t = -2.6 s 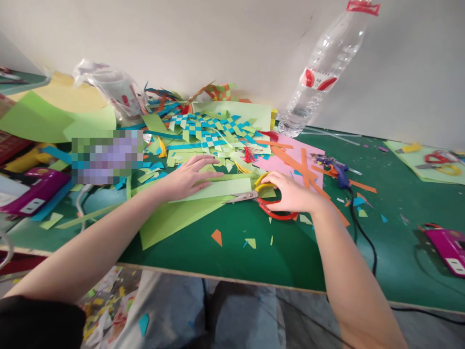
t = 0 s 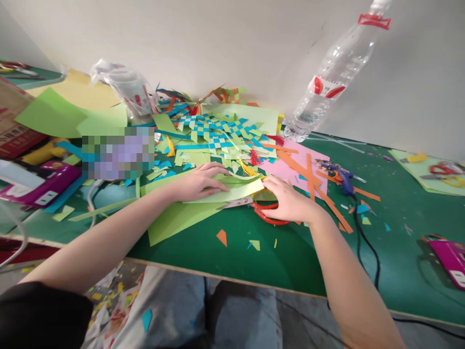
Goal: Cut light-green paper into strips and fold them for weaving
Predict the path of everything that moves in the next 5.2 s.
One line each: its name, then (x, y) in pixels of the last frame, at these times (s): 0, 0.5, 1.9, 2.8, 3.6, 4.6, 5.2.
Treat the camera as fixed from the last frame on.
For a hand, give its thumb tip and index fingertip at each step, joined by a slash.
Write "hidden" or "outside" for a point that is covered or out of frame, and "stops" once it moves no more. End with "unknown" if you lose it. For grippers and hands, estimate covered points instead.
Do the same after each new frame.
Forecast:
scissors with red and yellow handles: (254, 201) (250, 200) (243, 203) (235, 211) (288, 164) (292, 169) (292, 169)
light-green paper strip: (228, 182) (236, 186) (236, 186) (233, 186) (241, 180) (245, 184) (242, 188)
light-green paper strip: (230, 195) (241, 192) (235, 193) (229, 195) (248, 191) stops
left hand: (219, 189)/(229, 191) (221, 190)/(237, 190) (222, 188)/(234, 190) (222, 189)/(234, 190) (223, 187)/(230, 185) (224, 199)/(234, 195) (226, 195)/(230, 199)
right hand: (261, 211)/(256, 192) (256, 210)/(250, 191) (253, 211)/(246, 193) (245, 217)/(237, 202) (285, 175)/(293, 168) (269, 186)/(258, 168) (261, 189)/(249, 175)

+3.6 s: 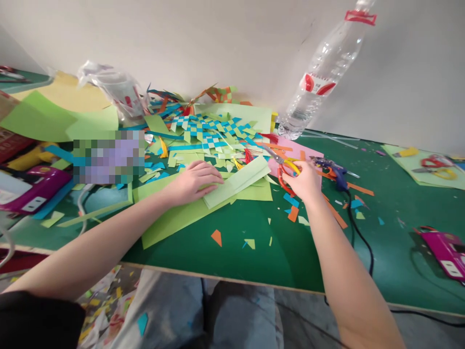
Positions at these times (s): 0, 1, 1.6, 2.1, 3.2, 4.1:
light-green paper strip: (235, 179) (239, 183) (236, 187) (231, 185) (216, 182) (209, 172)
left hand: (217, 187)/(224, 185) (218, 198)/(229, 195) (220, 195)/(224, 199) (214, 182)/(222, 176) (225, 188)/(222, 177) (216, 173)/(218, 161)
right hand: (280, 173)/(287, 165) (263, 184)/(252, 166) (255, 188)/(242, 174) (252, 186)/(245, 180) (232, 201)/(239, 206) (233, 197)/(230, 201)

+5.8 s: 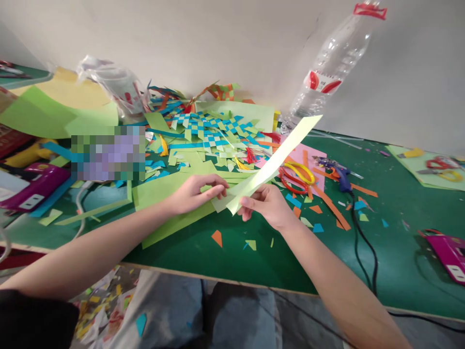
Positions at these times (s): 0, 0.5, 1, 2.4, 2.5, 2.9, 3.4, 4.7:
light-green paper strip: (275, 163) (289, 178) (291, 191) (292, 196) (292, 193) (293, 191) (285, 186) (260, 175)
left hand: (224, 186)/(227, 191) (230, 209)/(228, 205) (228, 201)/(226, 203) (228, 202)/(230, 203) (228, 202)/(231, 203) (229, 201)/(231, 203) (230, 200)/(228, 207) (227, 200)/(221, 208)
right hand: (239, 201)/(237, 200) (231, 203)/(233, 202) (233, 202)/(232, 201) (231, 198)/(237, 208) (231, 197)/(238, 209) (232, 197)/(238, 207) (233, 198)/(233, 199) (252, 179)/(250, 176)

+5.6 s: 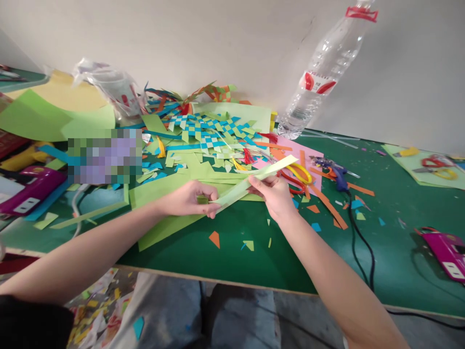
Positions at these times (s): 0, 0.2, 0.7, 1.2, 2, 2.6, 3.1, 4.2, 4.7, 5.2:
light-green paper strip: (254, 179) (249, 182) (251, 180) (248, 173) (217, 164) (201, 165) (195, 173) (196, 171) (209, 166) (210, 168)
left hand: (220, 209)/(212, 216) (220, 208)/(208, 212) (219, 211)/(207, 213) (217, 182)/(208, 189) (188, 151)/(190, 157) (217, 179)/(219, 171) (224, 190)/(220, 195) (225, 189)/(219, 194) (193, 151)/(186, 161) unknown
right hand: (249, 177)/(250, 179) (259, 170)/(260, 177) (260, 170)/(262, 176) (272, 163)/(274, 168) (249, 180)/(252, 182) (241, 187)/(246, 190) (231, 197)/(235, 196) (234, 195)/(235, 198) (239, 193)/(241, 196) (240, 189)/(243, 192)

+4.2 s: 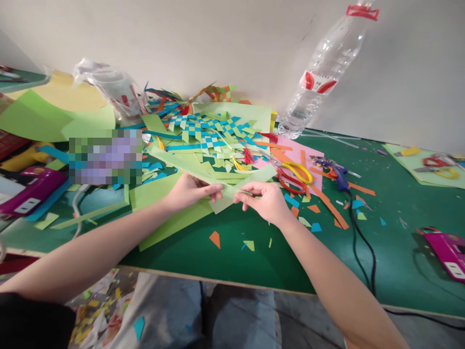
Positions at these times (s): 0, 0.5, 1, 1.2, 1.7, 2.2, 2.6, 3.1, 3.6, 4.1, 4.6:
scissors with red and yellow handles: (282, 167) (282, 167) (282, 167) (282, 167) (282, 167) (282, 167) (282, 167) (282, 167) (282, 165) (282, 165) (295, 152)
light-green paper strip: (196, 172) (209, 166) (210, 168) (216, 189) (200, 188) (200, 187) (198, 191) (199, 191) (187, 191) (190, 190) (190, 190)
left hand: (226, 189)/(219, 194) (193, 151)/(186, 161) unknown
right hand: (235, 196)/(235, 198) (239, 193)/(241, 196) (241, 189)/(243, 192) (237, 196)/(236, 197) (236, 198)/(233, 200) (237, 196)/(236, 201) (237, 195)/(235, 200) (236, 195)/(236, 193) (291, 168)/(294, 163) (282, 174)/(287, 167) (293, 164)/(304, 158)

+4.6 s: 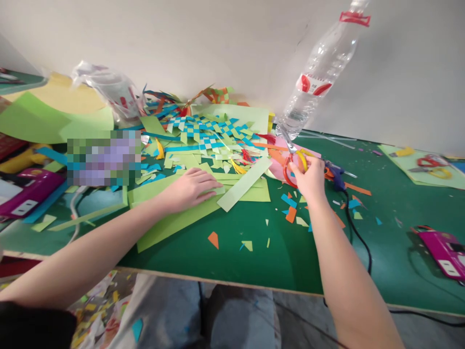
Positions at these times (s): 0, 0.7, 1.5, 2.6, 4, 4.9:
scissors with red and yellow handles: (292, 153) (291, 152) (258, 186) (256, 190) stops
light-green paper strip: (189, 191) (188, 191) (192, 190) (193, 191) (201, 192) (201, 194)
left hand: (216, 193)/(221, 188) (215, 190)/(220, 187) (214, 187)/(217, 186) (215, 189)/(221, 190) (210, 192)/(221, 178) (212, 191)/(228, 190)
right hand: (290, 165)/(301, 159) (285, 168)/(300, 150) (267, 196)/(261, 181) (263, 199)/(256, 184) stops

